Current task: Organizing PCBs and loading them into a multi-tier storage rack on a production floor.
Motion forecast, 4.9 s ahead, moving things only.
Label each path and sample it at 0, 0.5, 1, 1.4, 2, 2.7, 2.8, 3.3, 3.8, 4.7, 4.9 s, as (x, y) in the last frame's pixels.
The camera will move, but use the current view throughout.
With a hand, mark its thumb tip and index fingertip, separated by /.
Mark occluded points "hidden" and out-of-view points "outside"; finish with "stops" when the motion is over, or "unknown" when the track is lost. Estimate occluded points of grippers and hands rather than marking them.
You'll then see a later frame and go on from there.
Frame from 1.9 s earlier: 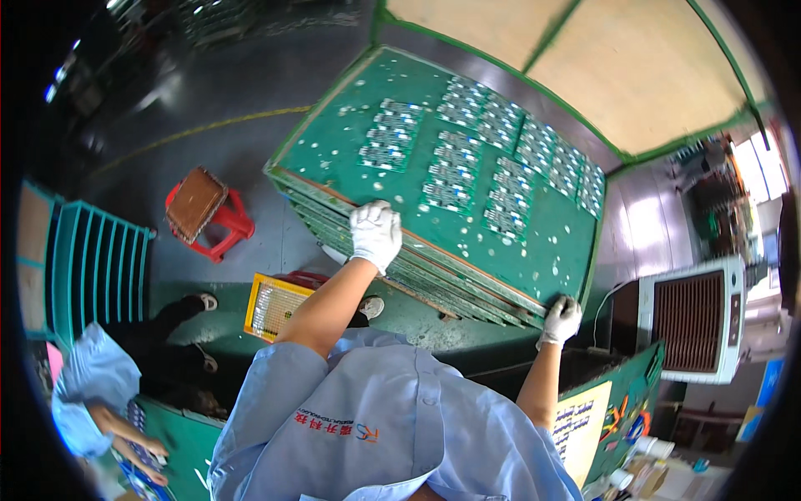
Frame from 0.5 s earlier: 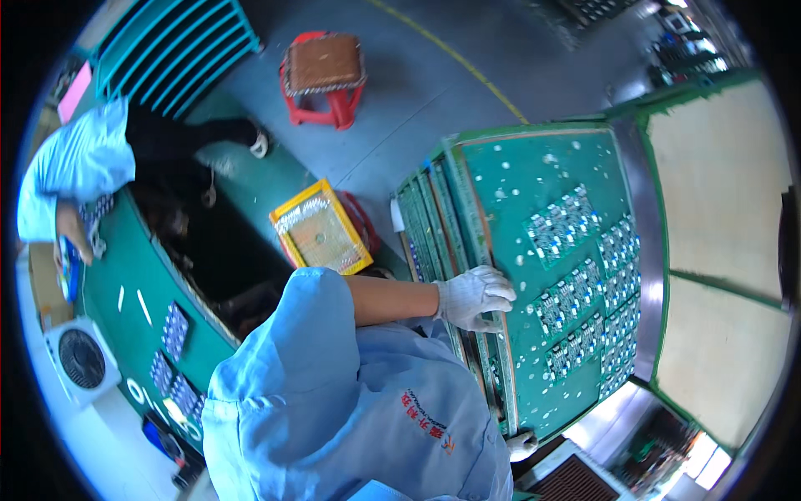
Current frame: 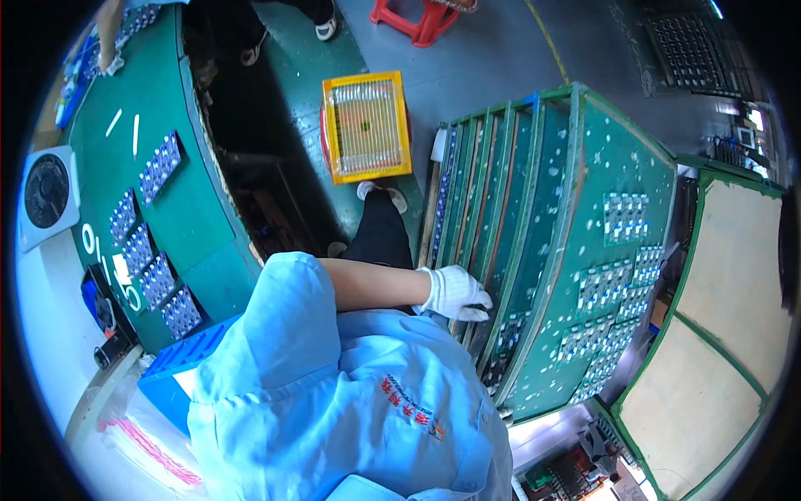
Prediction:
left hand: (483, 319)/(485, 306) (436, 320)/(430, 309) (423, 295)/(414, 286) (410, 293)/(406, 280) (342, 207)/(341, 207) (354, 220)/(355, 210) (353, 214)/(357, 205) (546, 277)/(546, 277) (527, 337)/(520, 340) (495, 365)/(511, 368) (417, 427)/(426, 434)
right hand: (513, 399)/(519, 403) (488, 405)/(513, 409) (490, 405)/(513, 409) (485, 404)/(507, 408) (482, 398)/(505, 403) (442, 356)/(445, 352) (441, 351)/(443, 349) (419, 321)/(414, 318) (323, 295)/(312, 288) (256, 397)/(265, 390) (246, 392)/(251, 384)

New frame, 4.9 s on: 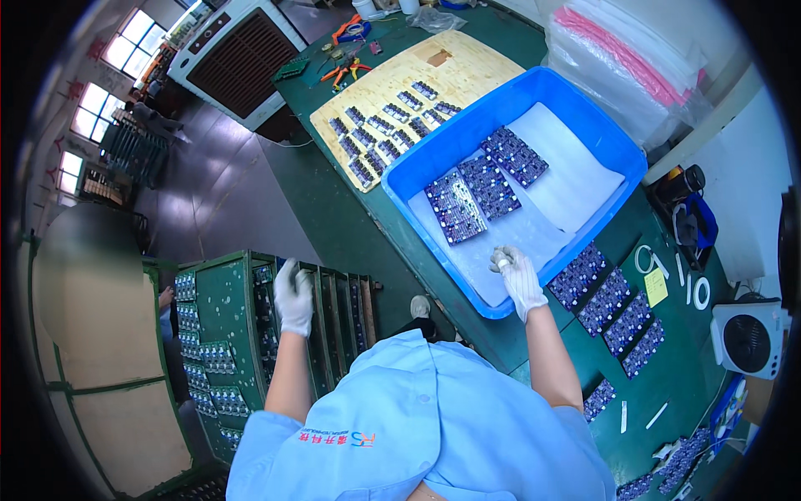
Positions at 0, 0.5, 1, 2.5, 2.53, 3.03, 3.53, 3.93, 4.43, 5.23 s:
blue plastic bin: (514, 188) (511, 177) (510, 173) (514, 179) (514, 179) (514, 177) (513, 165) (515, 169) (515, 169) (517, 182)
purple circuit board panel: (454, 207) (455, 214) (463, 222) (454, 223) stops
purple circuit board panel: (488, 188) (488, 188) (488, 188) (491, 197) (492, 197) (488, 190) (507, 186) (527, 171) (499, 158) (475, 200)
left hand: (303, 275)/(292, 263) (420, 164)/(412, 148) (426, 172)/(416, 153) unknown
right hand: (494, 253)/(492, 252) (480, 248)/(479, 254) (484, 245)/(487, 244) (515, 227)/(511, 230) (514, 226)/(509, 229) (508, 215)/(507, 220) (530, 205)/(533, 210) (549, 174)/(563, 154) (525, 173)/(535, 170) (490, 194)/(495, 190)

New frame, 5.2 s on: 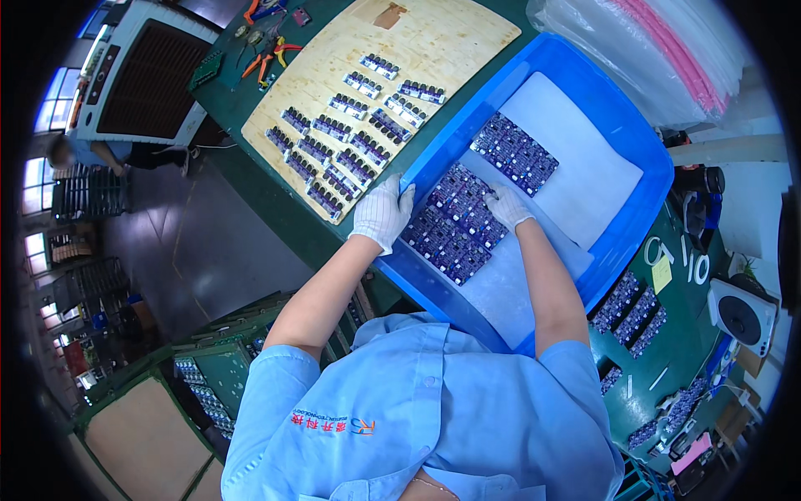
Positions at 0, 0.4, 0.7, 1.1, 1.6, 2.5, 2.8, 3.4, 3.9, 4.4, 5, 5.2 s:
blue plastic bin: (526, 194) (527, 190) (528, 192) (519, 191) (521, 193) (466, 218) (564, 389) stops
purple circuit board panel: (469, 207) (470, 206) (516, 276) stops
left hand: (412, 188)/(397, 180) (413, 187)/(397, 184) (413, 189)/(397, 186) (412, 188)/(396, 179) (419, 190)/(402, 181) (411, 174)/(398, 170) (350, 209)/(340, 197) (371, 361)/(360, 353) (394, 419)/(388, 415) (400, 472)/(394, 464) stops
right hand: (486, 195)/(490, 185) (485, 196)/(489, 186) (502, 170)/(512, 159) (520, 153)/(535, 142) (513, 163)/(529, 155) (540, 226)/(550, 210) (506, 329)/(515, 299) (511, 326)/(509, 310) (522, 345)/(527, 329) (525, 396)/(531, 384) (526, 409)/(530, 403) (525, 411)/(529, 405)

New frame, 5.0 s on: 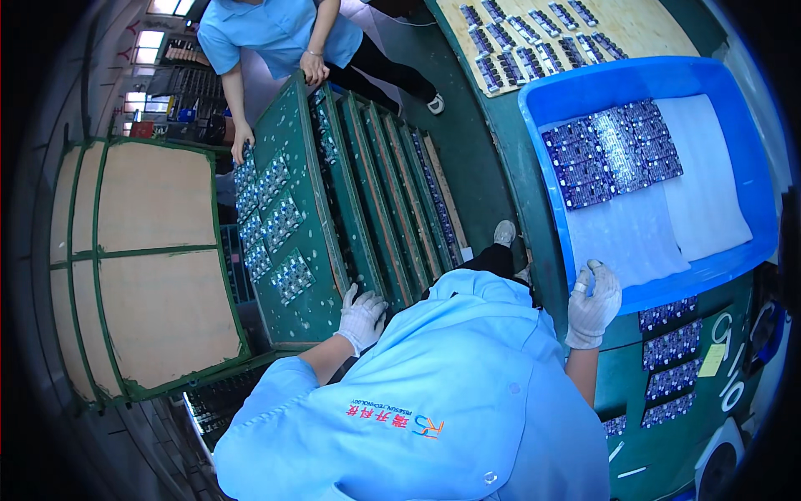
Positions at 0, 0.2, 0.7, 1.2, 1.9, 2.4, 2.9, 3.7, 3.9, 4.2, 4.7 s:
left hand: (382, 316)/(384, 305) (380, 317)/(382, 305) (376, 317)/(378, 306) (378, 318)/(377, 309) (382, 317)/(382, 306) (402, 301)/(393, 299) (431, 261)/(421, 258) (440, 264)/(435, 261) (437, 264)/(431, 262) (431, 272)/(424, 269) (418, 288)/(411, 284)

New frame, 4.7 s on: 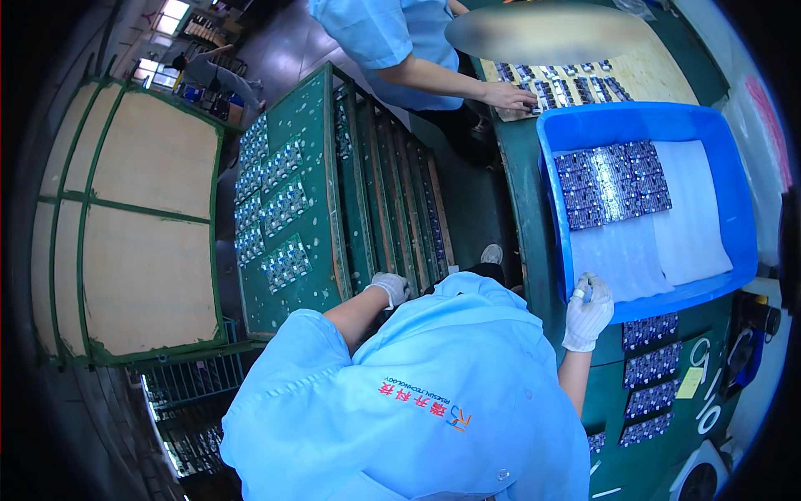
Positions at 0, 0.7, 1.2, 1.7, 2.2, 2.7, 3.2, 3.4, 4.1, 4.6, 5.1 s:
purple circuit board panel: (596, 441) (596, 441) (596, 441) (596, 441) (596, 441) (596, 441) (596, 441) (596, 441) (596, 441) (596, 441) (590, 456)
left hand: (410, 292)/(403, 288) (435, 280)/(426, 277) (443, 273)/(436, 269) (448, 271)/(439, 269) (448, 272)/(440, 272) (447, 266)/(440, 264) (535, 193)/(544, 185) (572, 238)/(587, 235) (567, 255)/(574, 255) (571, 310)/(581, 295) (573, 314)/(580, 293)
right hand: (587, 279)/(589, 277) (583, 281)/(587, 278) (584, 280)/(587, 278) (586, 279)/(588, 278) (587, 280)/(588, 278) (586, 278)/(589, 277) (592, 305)/(610, 302) (577, 345)/(597, 353) (491, 406)/(488, 412) (562, 455)/(554, 466) (563, 440)/(554, 445)

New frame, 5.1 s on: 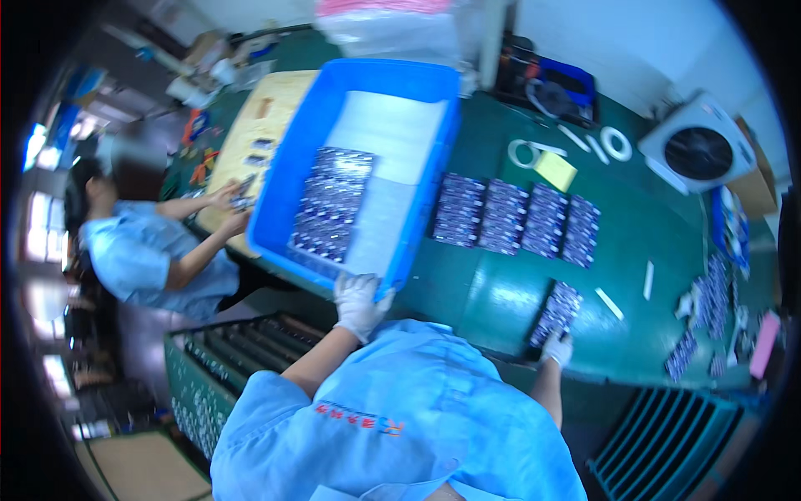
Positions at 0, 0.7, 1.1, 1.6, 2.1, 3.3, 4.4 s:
purple circuit board panel: (554, 316) (518, 308) (537, 319) (536, 315) (458, 297) (450, 289) (448, 286)
left hand: (391, 293)/(378, 280) (390, 307)/(381, 281) (379, 290)/(367, 276) (384, 280)/(367, 273) (398, 289)/(379, 276) (405, 293)/(390, 269) (398, 291)/(394, 271)
right hand: (559, 328)/(564, 337) (524, 327)/(524, 343) (550, 297)/(563, 298) (541, 295)/(538, 295) (502, 273)/(503, 279) (538, 288)/(552, 284) (536, 285)/(551, 281)

